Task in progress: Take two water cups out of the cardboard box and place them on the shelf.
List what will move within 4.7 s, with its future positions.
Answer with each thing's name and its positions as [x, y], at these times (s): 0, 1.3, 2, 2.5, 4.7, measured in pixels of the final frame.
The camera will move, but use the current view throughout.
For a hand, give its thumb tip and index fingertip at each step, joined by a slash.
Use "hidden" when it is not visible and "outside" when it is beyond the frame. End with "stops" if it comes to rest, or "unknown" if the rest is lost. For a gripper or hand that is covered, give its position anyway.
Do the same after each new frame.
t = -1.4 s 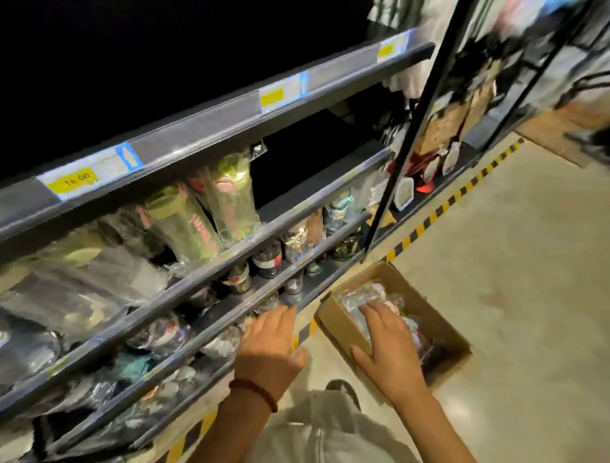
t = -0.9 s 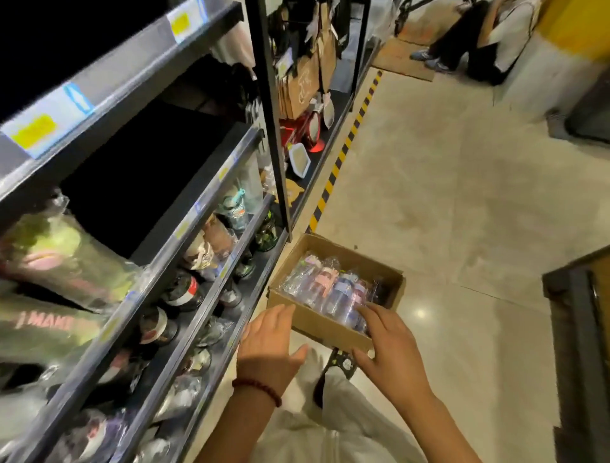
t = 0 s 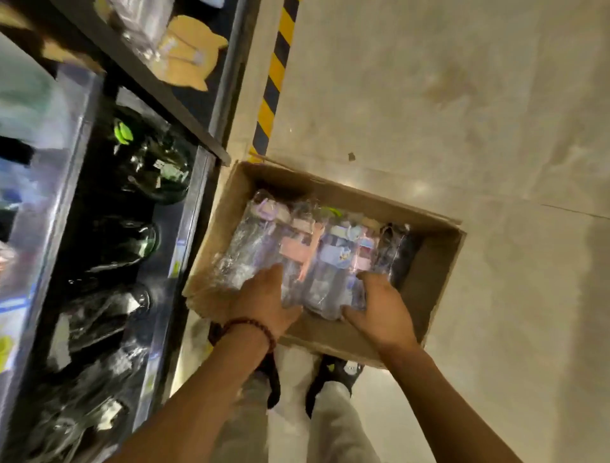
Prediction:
clear bottle with blue lid and band: [334, 265] [348, 276] hidden hidden hidden
left hand: [303, 305]/[285, 268] [315, 279]/[290, 259] unknown
right hand: [340, 301]/[348, 275] [330, 288]/[352, 266] unknown

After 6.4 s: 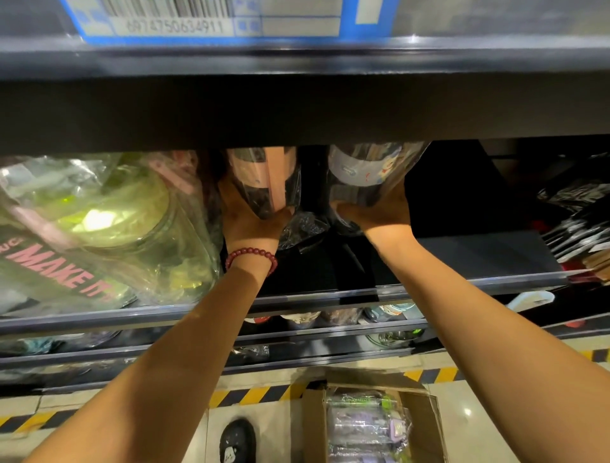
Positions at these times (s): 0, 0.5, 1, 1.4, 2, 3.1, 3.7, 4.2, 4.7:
clear bottle with peach-pink lid and strap: hidden [270, 171] [275, 165] [277, 181] stops
clear bottle with blue lid and band: [364, 177] [359, 168] [355, 162] [354, 172] stops
purple bottle with green handle: [364, 456] [364, 456] [364, 456] [364, 456] [364, 456] [364, 456] [364, 456] [364, 456] outside
right hand: [334, 196]/[383, 159] [333, 199]/[377, 161] [334, 190]/[374, 151] [341, 208]/[381, 168] outside outside outside outside [360, 461]/outside

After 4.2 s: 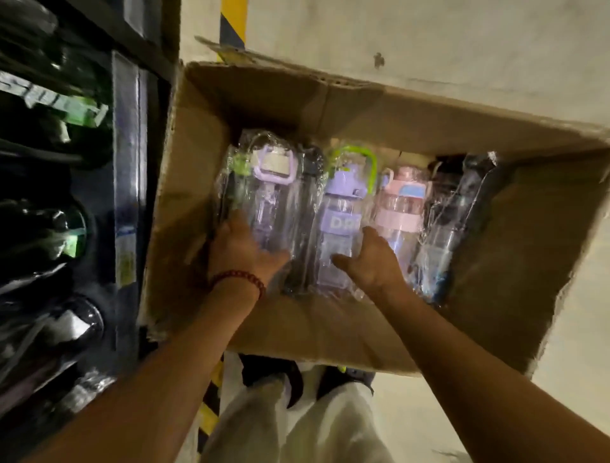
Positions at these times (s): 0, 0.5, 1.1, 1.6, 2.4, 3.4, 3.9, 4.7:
clear bottle with cream lid and lilac handle: [267, 208] [274, 210] [237, 232] hidden hidden hidden hidden hidden
purple bottle with green handle: [340, 221] [344, 220] [381, 247] hidden hidden hidden hidden hidden
left hand: [289, 246]/[246, 211] [300, 233]/[265, 211] [285, 256]/[226, 226] unknown
right hand: [330, 254]/[354, 233] [318, 240]/[337, 228] [352, 280]/[385, 236] unknown

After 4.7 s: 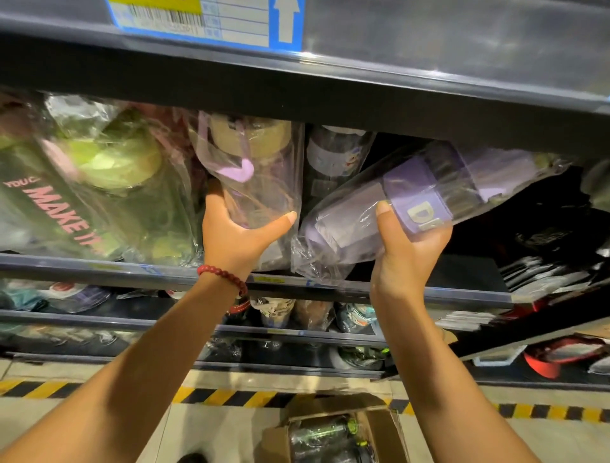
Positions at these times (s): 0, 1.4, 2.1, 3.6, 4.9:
clear bottle with cream lid and lilac handle: [257, 186] [252, 199] [244, 214] stops
purple bottle with green handle: [415, 200] [337, 199] [331, 235] stops
gray bottle with bright green latch and lettering: [322, 432] [322, 432] [322, 432] [322, 432] [323, 451]
clear bottle with gray lid and lime latch: [338, 455] [338, 455] [338, 455] [338, 455] outside
left hand: [292, 212]/[244, 190] [274, 247]/[237, 215] [239, 390]/[250, 315] outside outside/[319, 433]
right hand: [378, 207]/[422, 195] [293, 235]/[340, 210] [309, 413]/[356, 390] outside outside

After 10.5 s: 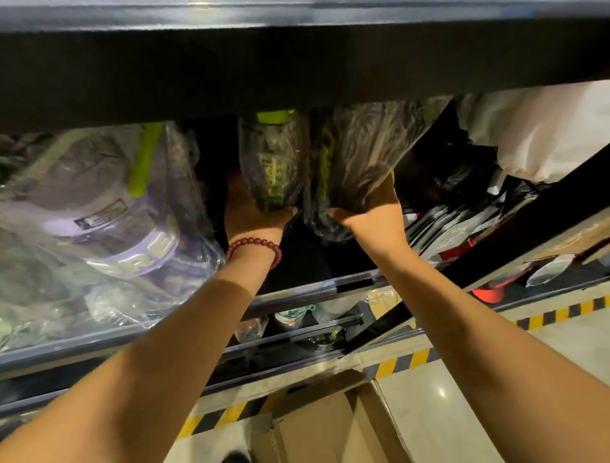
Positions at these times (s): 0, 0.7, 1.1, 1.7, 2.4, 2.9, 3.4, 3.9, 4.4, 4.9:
gray bottle with bright green latch and lettering: [274, 162] [271, 154] [263, 181] [263, 181] hidden hidden hidden hidden hidden hidden
clear bottle with gray lid and lime latch: [353, 164] [342, 158] [344, 178] [344, 178] hidden hidden hidden hidden hidden hidden
left hand: [291, 203]/[249, 183] [305, 190]/[247, 149] [314, 287]/[285, 225] outside outside outside outside outside outside outside
right hand: [330, 210]/[355, 174] [322, 196]/[352, 153] [349, 279]/[368, 239] outside outside outside outside outside outside outside

